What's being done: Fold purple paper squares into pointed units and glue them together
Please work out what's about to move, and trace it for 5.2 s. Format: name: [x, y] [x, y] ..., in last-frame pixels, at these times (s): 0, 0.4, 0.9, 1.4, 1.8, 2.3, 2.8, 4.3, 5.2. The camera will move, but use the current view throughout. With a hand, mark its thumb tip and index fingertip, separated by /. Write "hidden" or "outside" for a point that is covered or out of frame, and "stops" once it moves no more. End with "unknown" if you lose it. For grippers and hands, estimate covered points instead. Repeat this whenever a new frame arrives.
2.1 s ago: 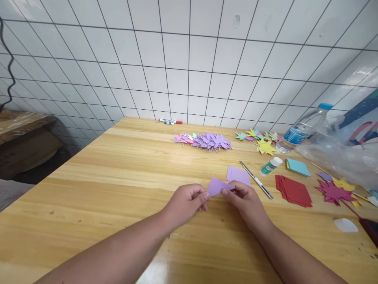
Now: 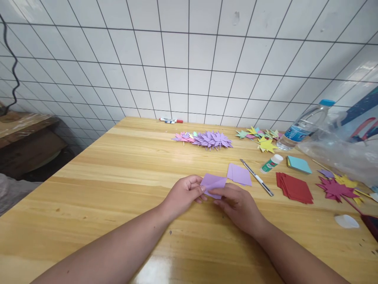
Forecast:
purple origami paper: [213, 185] [215, 186] [217, 185] [218, 186] [217, 187] [217, 187] [218, 190] [212, 187] [219, 198]
left hand: [209, 187]/[210, 185] [212, 191]/[211, 190] [212, 193]/[212, 204] [213, 199]/[213, 202] [212, 198]/[213, 203] [213, 199]/[214, 203] [212, 198]/[211, 204] [210, 196]/[207, 199] [211, 197]/[209, 202]
right hand: [216, 200]/[208, 193] [217, 198]/[210, 196] [219, 188]/[221, 192] [221, 188]/[222, 192] [218, 191]/[219, 196] [211, 198]/[209, 194] [212, 196]/[211, 195] [218, 193]/[221, 196] [216, 197]/[216, 194]

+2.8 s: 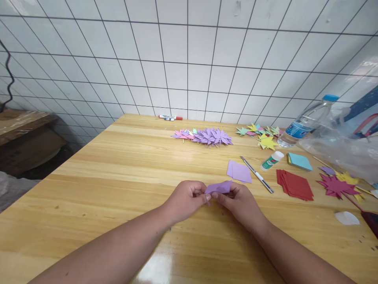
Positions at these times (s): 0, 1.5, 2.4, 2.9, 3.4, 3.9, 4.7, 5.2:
purple origami paper: [218, 188] [211, 185] [219, 195] [219, 196] [216, 199] [217, 199] [215, 202] [215, 203]
right hand: [212, 194]/[211, 192] [217, 191]/[220, 193] [216, 195]/[216, 192] [215, 194]/[215, 192] [220, 192]/[211, 191] [227, 193]/[213, 184] [216, 195]/[211, 201] [216, 194]/[214, 199]

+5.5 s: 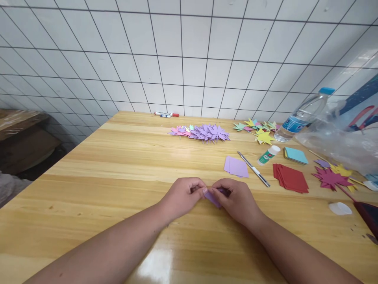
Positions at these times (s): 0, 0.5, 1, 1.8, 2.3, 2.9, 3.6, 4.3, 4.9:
purple origami paper: [213, 197] [214, 192] [216, 185] [217, 184] [219, 182] [216, 180] [209, 195] stops
left hand: [207, 189]/[207, 196] [205, 184]/[205, 191] [205, 186]/[205, 195] [208, 187]/[207, 193] [207, 191]/[207, 185] [209, 189]/[207, 190] [207, 189]/[207, 187] [208, 185]/[206, 194] [207, 187]/[207, 191]
right hand: [213, 190]/[211, 195] [220, 183]/[217, 189] [216, 182]/[215, 183] [218, 181]/[218, 182] [221, 177]/[222, 178] [214, 184]/[214, 184] [212, 188]/[211, 189] [216, 190]/[212, 193] [213, 186]/[213, 191]

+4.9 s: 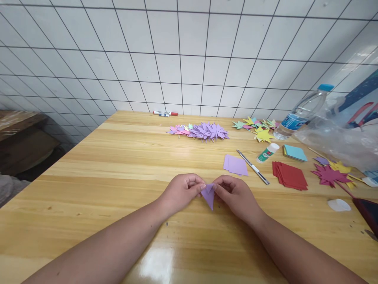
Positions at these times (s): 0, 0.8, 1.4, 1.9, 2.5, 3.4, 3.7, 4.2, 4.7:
purple origami paper: [209, 195] [214, 194] [213, 199] [210, 180] [207, 182] [207, 186] stops
left hand: [206, 186]/[206, 189] [208, 188]/[209, 192] [209, 191]/[208, 196] [207, 186]/[206, 176] [204, 177]/[204, 183] [205, 187]/[199, 182] [205, 186]/[201, 182] [206, 192]/[208, 194] [207, 195]/[209, 188]
right hand: [213, 185]/[212, 190] [215, 183]/[217, 190] [211, 187]/[213, 194] [214, 187]/[204, 180] [212, 192]/[205, 171] [214, 190]/[207, 173] [218, 183]/[209, 171] [213, 183]/[209, 171] [212, 186]/[212, 187]

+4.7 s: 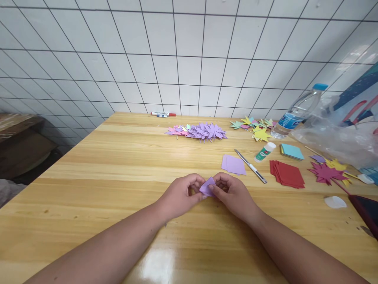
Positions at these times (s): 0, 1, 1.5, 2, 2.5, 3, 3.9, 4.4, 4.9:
purple origami paper: [207, 187] [209, 193] [206, 194] [206, 193] [207, 196] [211, 199] [208, 184] [206, 181] [207, 178]
left hand: [205, 195]/[208, 188] [205, 191]/[208, 194] [205, 187]/[206, 193] [205, 187]/[204, 193] [204, 189]/[204, 196] [205, 194]/[205, 197] [205, 188]/[204, 192] [203, 186]/[202, 192] [206, 188]/[204, 194]
right hand: [210, 186]/[210, 187] [211, 187]/[209, 188] [213, 189]/[206, 192] [214, 189]/[204, 185] [208, 188]/[209, 195] [211, 191]/[213, 199] [216, 183]/[214, 169] [212, 190]/[201, 190] [208, 188]/[210, 186]

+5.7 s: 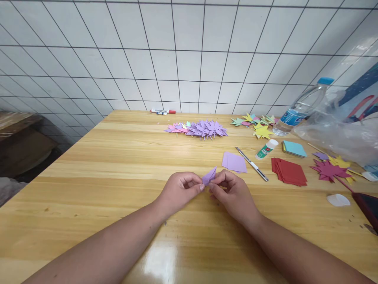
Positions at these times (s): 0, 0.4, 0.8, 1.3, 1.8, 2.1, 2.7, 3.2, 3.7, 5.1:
purple origami paper: [209, 177] [208, 177] [207, 177] [207, 182] [206, 185] [209, 185] [207, 183] [206, 182] [202, 179] [205, 180]
left hand: [206, 187]/[204, 189] [206, 187]/[203, 195] [206, 185]/[202, 193] [206, 183]/[205, 187] [205, 183]/[205, 187] [206, 186]/[207, 189] [206, 185]/[207, 183] [208, 189]/[208, 184] [205, 180]/[203, 180] [206, 188]/[206, 181]
right hand: [209, 183]/[213, 187] [208, 183]/[213, 187] [207, 183]/[211, 187] [206, 187]/[213, 194] [208, 185]/[209, 192] [206, 188]/[209, 193] [216, 186]/[211, 178] [214, 186]/[214, 182] [221, 189]/[203, 184] [213, 186]/[212, 189]

